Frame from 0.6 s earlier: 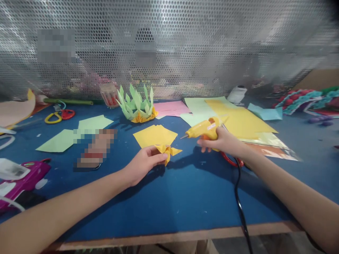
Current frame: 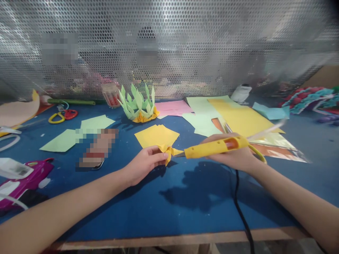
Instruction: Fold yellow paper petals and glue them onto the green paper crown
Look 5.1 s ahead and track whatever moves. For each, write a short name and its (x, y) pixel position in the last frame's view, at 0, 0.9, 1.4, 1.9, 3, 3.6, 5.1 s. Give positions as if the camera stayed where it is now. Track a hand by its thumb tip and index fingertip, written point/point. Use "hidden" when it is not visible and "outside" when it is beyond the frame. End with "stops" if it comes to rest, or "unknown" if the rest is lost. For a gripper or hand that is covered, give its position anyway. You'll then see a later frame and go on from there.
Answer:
yellow hot glue gun: (215, 147) (204, 143) (204, 144) (204, 144) (206, 143) (206, 143) (206, 147)
left hand: (170, 155)/(171, 154) (170, 155)/(171, 156) (172, 158)/(173, 155) (171, 159)/(174, 155) (171, 158)/(173, 154) (171, 155)/(172, 154) (171, 157)/(171, 146)
right hand: (204, 153)/(203, 149) (196, 150)/(201, 150) (197, 152)/(202, 151) (198, 152)/(201, 151) (200, 150)/(204, 150) stops

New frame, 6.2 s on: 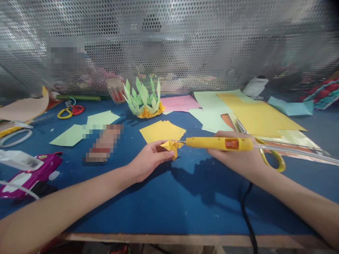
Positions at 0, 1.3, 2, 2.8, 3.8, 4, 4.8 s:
yellow hot glue gun: (218, 143) (217, 146) (215, 149) (213, 153) (213, 127) (218, 132) (218, 132)
folded yellow paper petal: (173, 147) (172, 147) (172, 145) (172, 144) (162, 137) (161, 137) (145, 131)
green paper crown: (144, 99) (144, 99) (144, 99) (144, 99) (144, 99) (144, 99) (135, 100)
left hand: (178, 153)/(178, 144) (178, 154)/(178, 144) (176, 152)/(178, 145) (174, 150)/(177, 146) (161, 139)/(160, 137) (155, 132)/(160, 132) (136, 126)/(142, 127)
right hand: (212, 145)/(221, 152) (210, 146)/(218, 151) (208, 147)/(215, 152) (208, 151)/(214, 155) (208, 129)/(225, 135) unknown

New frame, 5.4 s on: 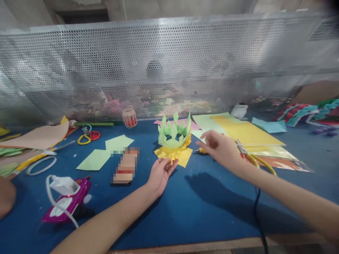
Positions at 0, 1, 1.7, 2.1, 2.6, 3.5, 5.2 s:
folded yellow paper petal: (173, 155) (180, 156) (186, 147) (187, 147) hidden hidden (191, 141)
green paper crown: (174, 135) (174, 135) (182, 133) (180, 136) (179, 137) (179, 135) (181, 131)
left hand: (168, 156)/(169, 156) (174, 161)/(174, 159) (185, 137)/(182, 133) (189, 139)/(186, 138) (189, 137)/(188, 137) (191, 146)/(189, 145) unknown
right hand: (196, 142)/(198, 141) (183, 159)/(185, 160) (184, 149)/(184, 145) (188, 148)/(189, 144) unknown

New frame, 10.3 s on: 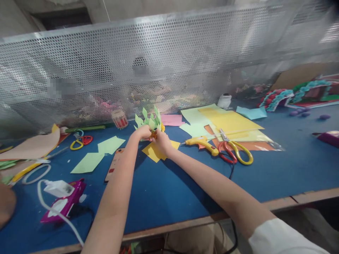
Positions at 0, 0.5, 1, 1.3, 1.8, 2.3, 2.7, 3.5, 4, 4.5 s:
green paper crown: (149, 124) (150, 122) (147, 124) (144, 121) (149, 125) (149, 126) (142, 127) stops
yellow paper square: (157, 152) (157, 152) (157, 152) (157, 152) (157, 152) (157, 152) (157, 152) (161, 153) (181, 168) (195, 173)
left hand: (157, 136)/(155, 136) (157, 135)/(155, 134) (159, 134)/(156, 133) (163, 128)/(162, 127) (142, 119)/(143, 114) (145, 130)/(143, 128) (142, 126)/(138, 123) (144, 101)/(144, 104) (167, 128)/(164, 126) (200, 218)/(195, 181)

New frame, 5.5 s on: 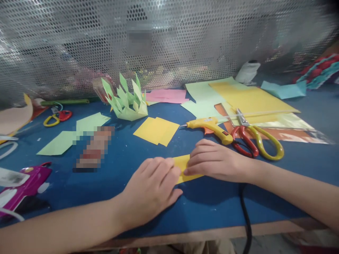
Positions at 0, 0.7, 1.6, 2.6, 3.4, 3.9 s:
left hand: (181, 186)/(178, 172) (176, 185)/(182, 180) (169, 183)/(180, 181) (162, 190)/(180, 187) (173, 184)/(177, 170) (163, 161)/(170, 158)
right hand: (198, 173)/(186, 175) (202, 180)/(190, 181) (208, 176)/(192, 177) (207, 171)/(198, 165) (195, 168)/(187, 163) (196, 161)/(181, 155)

